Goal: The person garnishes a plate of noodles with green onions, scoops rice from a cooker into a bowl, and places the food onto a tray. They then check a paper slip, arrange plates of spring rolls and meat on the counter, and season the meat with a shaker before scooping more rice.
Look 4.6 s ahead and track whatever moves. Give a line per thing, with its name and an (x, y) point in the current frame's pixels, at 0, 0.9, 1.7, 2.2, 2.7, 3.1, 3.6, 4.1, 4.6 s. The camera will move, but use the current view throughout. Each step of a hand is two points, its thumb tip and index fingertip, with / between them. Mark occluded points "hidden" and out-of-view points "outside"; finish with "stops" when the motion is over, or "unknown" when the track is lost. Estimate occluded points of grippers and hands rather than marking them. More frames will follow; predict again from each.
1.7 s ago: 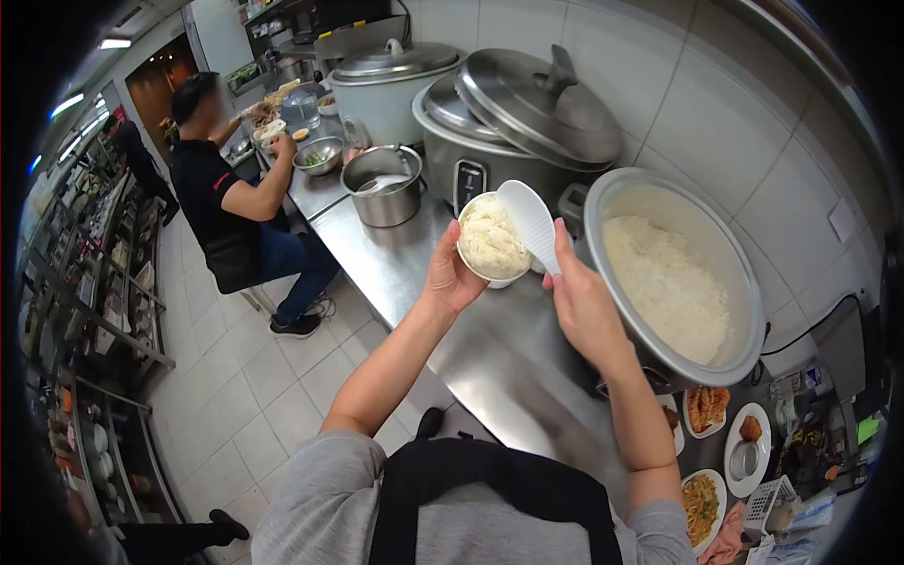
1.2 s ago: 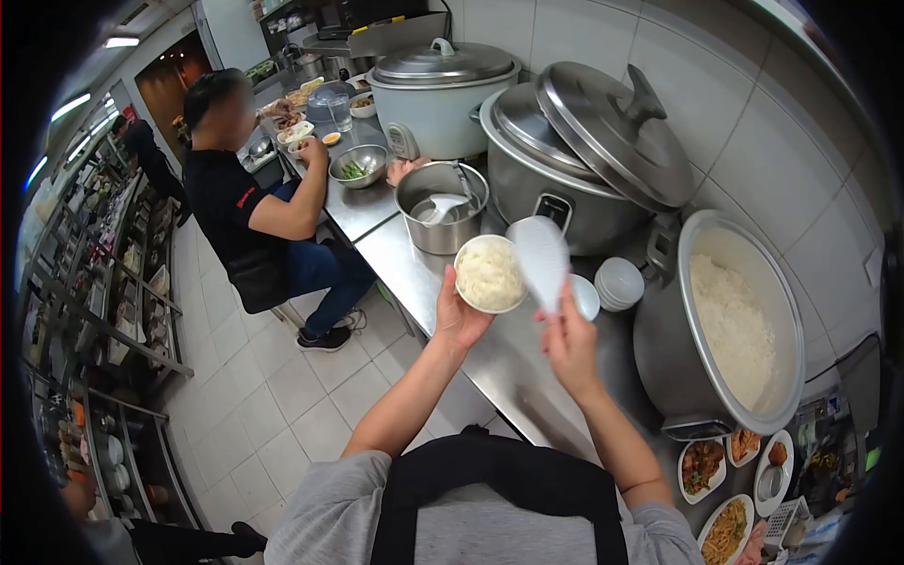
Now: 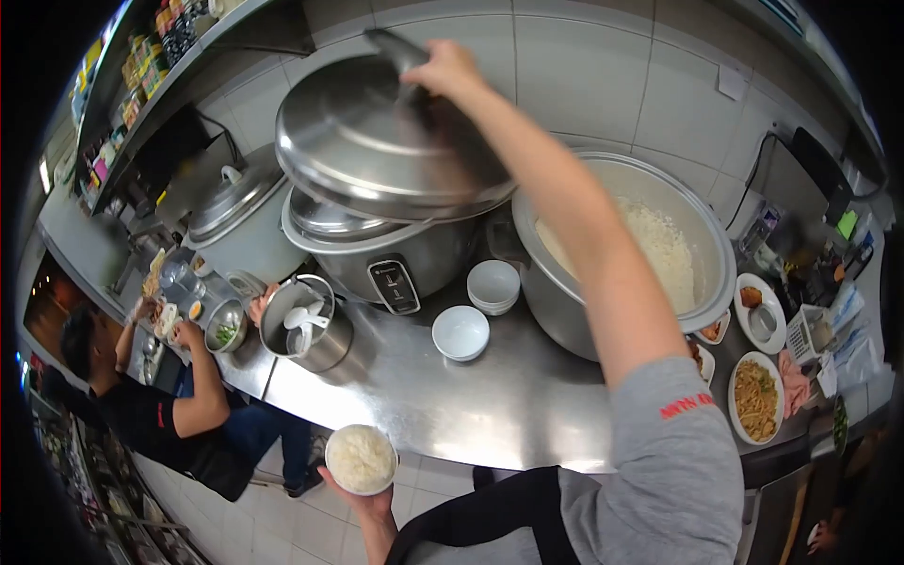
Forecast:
small white bowl of rice: (360, 459) (526, 454) (700, 454) (802, 490) (826, 486) stops
steel rice cooker lid: (395, 134) (622, 222) stops
large plate of noodles: (756, 398) (756, 398) (756, 398) (756, 398) (756, 398) (756, 398) (769, 434) outside outside
square dish of dark meat with green garnish: (701, 362) (701, 362) (701, 362) (701, 362) (701, 362) (701, 362) (713, 392) (790, 491) (802, 516)
left hand: (316, 470)/(347, 436) (493, 462)/(537, 431) (706, 427)/(715, 445) (800, 472)/(794, 486) (744, 459)/(746, 464) (695, 419)/(672, 412) (691, 416)/(681, 394) (773, 493)/(780, 478) (802, 493)/(792, 487)
right hand: (405, 80)/(422, 65) (673, 180)/(686, 141) (716, 491)/(763, 434) (801, 502)/(831, 472) unknown

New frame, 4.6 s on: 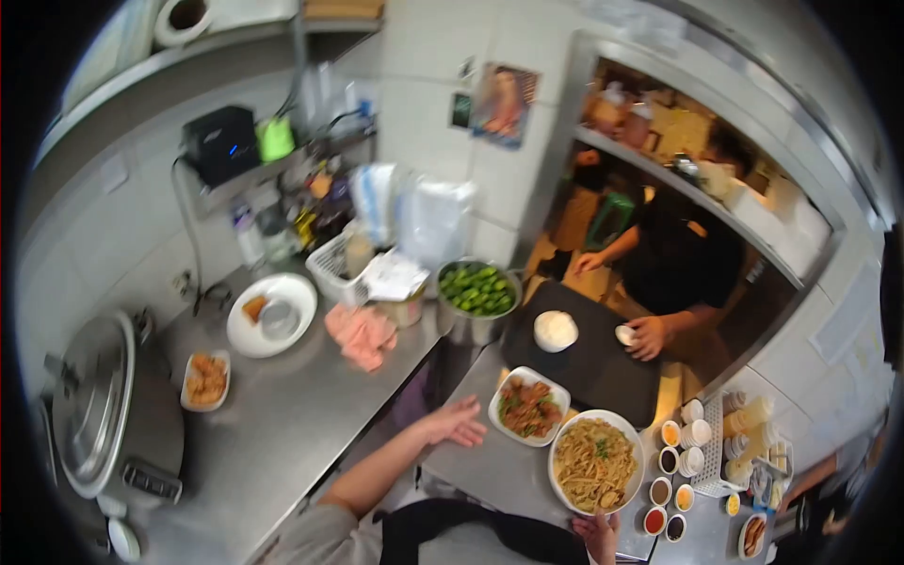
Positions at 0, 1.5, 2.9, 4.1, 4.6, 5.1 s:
square dish of golden fried pieces: (206, 380) (464, 446) (544, 325) stops
white paper order slip: (601, 2) (601, 2) (259, 427) (229, 442) (235, 442) (245, 438)
left hand: (478, 405)/(473, 400) (426, 458)/(439, 437) (300, 433)/(299, 418) (285, 459)/(264, 430) stops
right hand: (602, 511)/(602, 504) (663, 324)/(671, 297) (330, 456)/(315, 444) (299, 465)/(285, 455) (298, 458)/(290, 451) (315, 432)/(310, 426)

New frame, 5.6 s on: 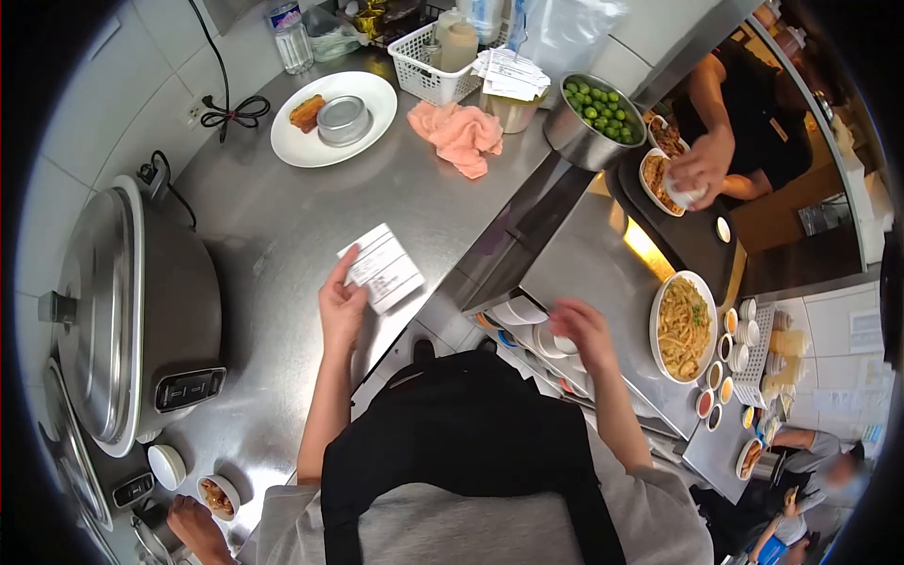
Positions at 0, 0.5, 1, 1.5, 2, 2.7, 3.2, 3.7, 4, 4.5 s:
white paper order slip: (381, 267) (515, 230) (591, 207) (579, 193) (529, 72) (516, 75) stops
left hand: (367, 293)/(358, 251) (491, 243)/(494, 199) (574, 219)/(572, 175) (564, 203)/(560, 163) (477, 178)/(470, 138) (446, 229)/(444, 208) (471, 239)/(463, 219) (451, 244)/(452, 218) (479, 237)/(475, 213) (487, 237)/(490, 211)
right hand: (568, 312)/(560, 302) (649, 348)/(642, 333) (612, 304)/(605, 281) (612, 205)/(623, 166) (541, 75)/(529, 48) outside unknown

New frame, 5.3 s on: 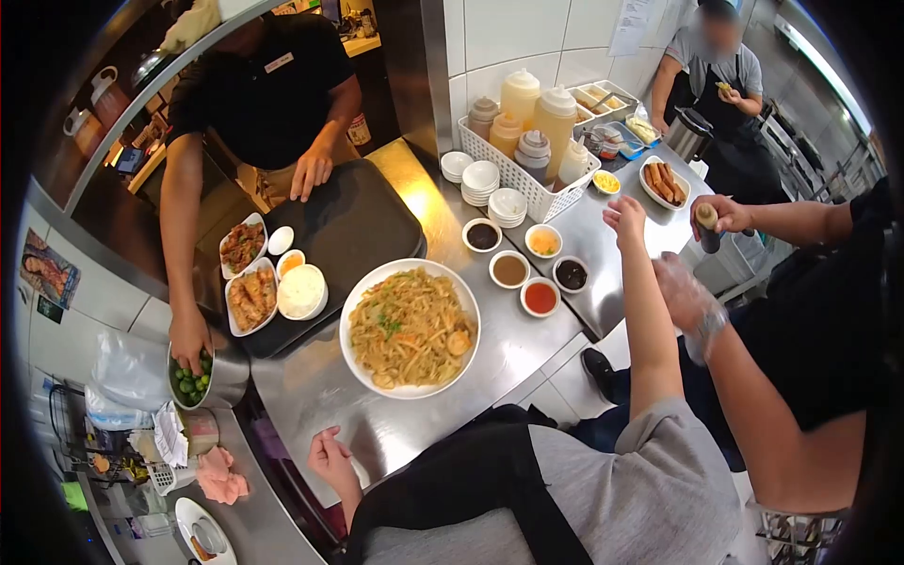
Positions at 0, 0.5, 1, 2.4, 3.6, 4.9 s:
square dish of spring rolls: (664, 182) (664, 182) hidden (241, 511) outside outside
round white plate with a metal cup: (205, 534) (205, 534) (205, 534) (207, 537) outside outside
left hand: (322, 434)/(337, 434) (311, 438)/(324, 429) (313, 457)/(306, 446) (230, 563)/(232, 554) (352, 520)/(314, 497) outside
right hand: (620, 197)/(618, 197) (645, 179)/(640, 191) (570, 142)/(566, 147) (301, 486)/(295, 469) (330, 471)/(319, 484) (272, 544)/(269, 528)

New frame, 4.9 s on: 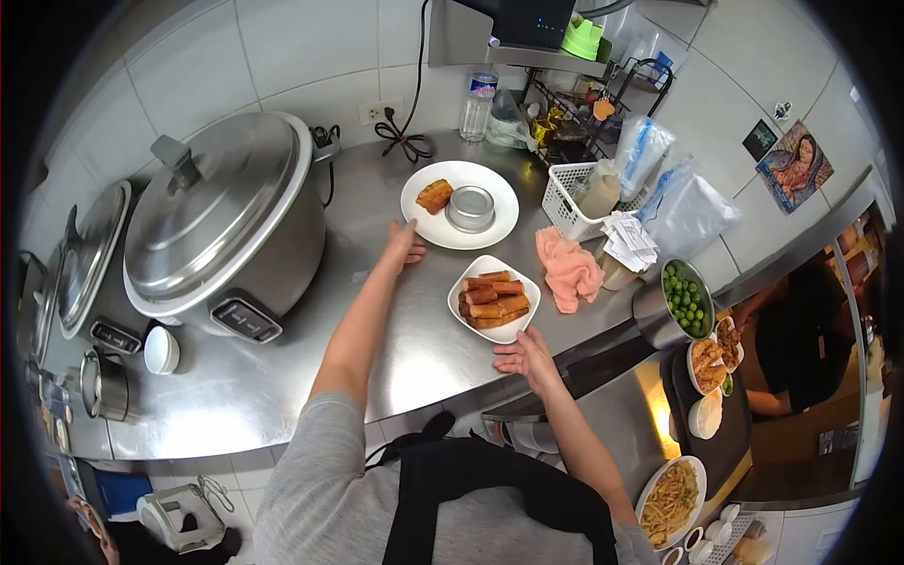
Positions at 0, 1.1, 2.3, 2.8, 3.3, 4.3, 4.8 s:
round white plate with a metal cup: (459, 205) (433, 248) (433, 248) (432, 248) (469, 212) (482, 196) (482, 196)
piece of browned fried food: (434, 195) (429, 225) (484, 177) stops
square dish of chopped roast meat: hidden (188, 390) (191, 393) (271, 394) (394, 336) (428, 280) (428, 280)
left hand: (418, 228)/(398, 222) (406, 227)/(406, 220) (212, 394)/(212, 387) (295, 420)/(286, 411) (380, 382)/(374, 359) (424, 339)/(437, 346) (519, 426)/(501, 393)
right hand: (521, 336)/(525, 326) (446, 213)/(446, 210) (582, 334)/(586, 317) (494, 234)/(494, 231) (525, 217)/(522, 217) (675, 412)/(687, 398) outside

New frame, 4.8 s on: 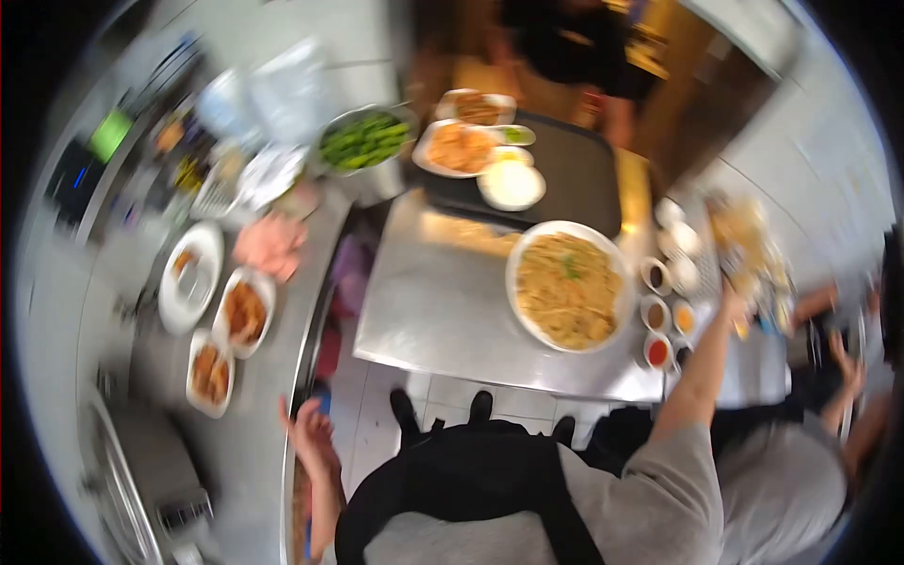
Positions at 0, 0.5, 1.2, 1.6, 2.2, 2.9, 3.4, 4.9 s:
seasoning shaker with dark top: hidden (743, 219) (205, 369) (182, 365) (183, 347) (194, 349) (185, 359) hidden
left hand: (301, 411)/(283, 397) (268, 450)/(248, 442) (245, 501)/(233, 491) (241, 509)/(229, 501) (238, 503)/(225, 495) (244, 502)/(229, 493) (241, 502)/(226, 493) (366, 389)/(353, 364)
right hand: (720, 273)/(740, 291) (745, 196)/(757, 193) (218, 385)/(201, 361) (195, 384)/(181, 371) (195, 366)/(183, 352) (208, 368)/(196, 355) (197, 375)/(184, 361) (759, 286)/(774, 294)

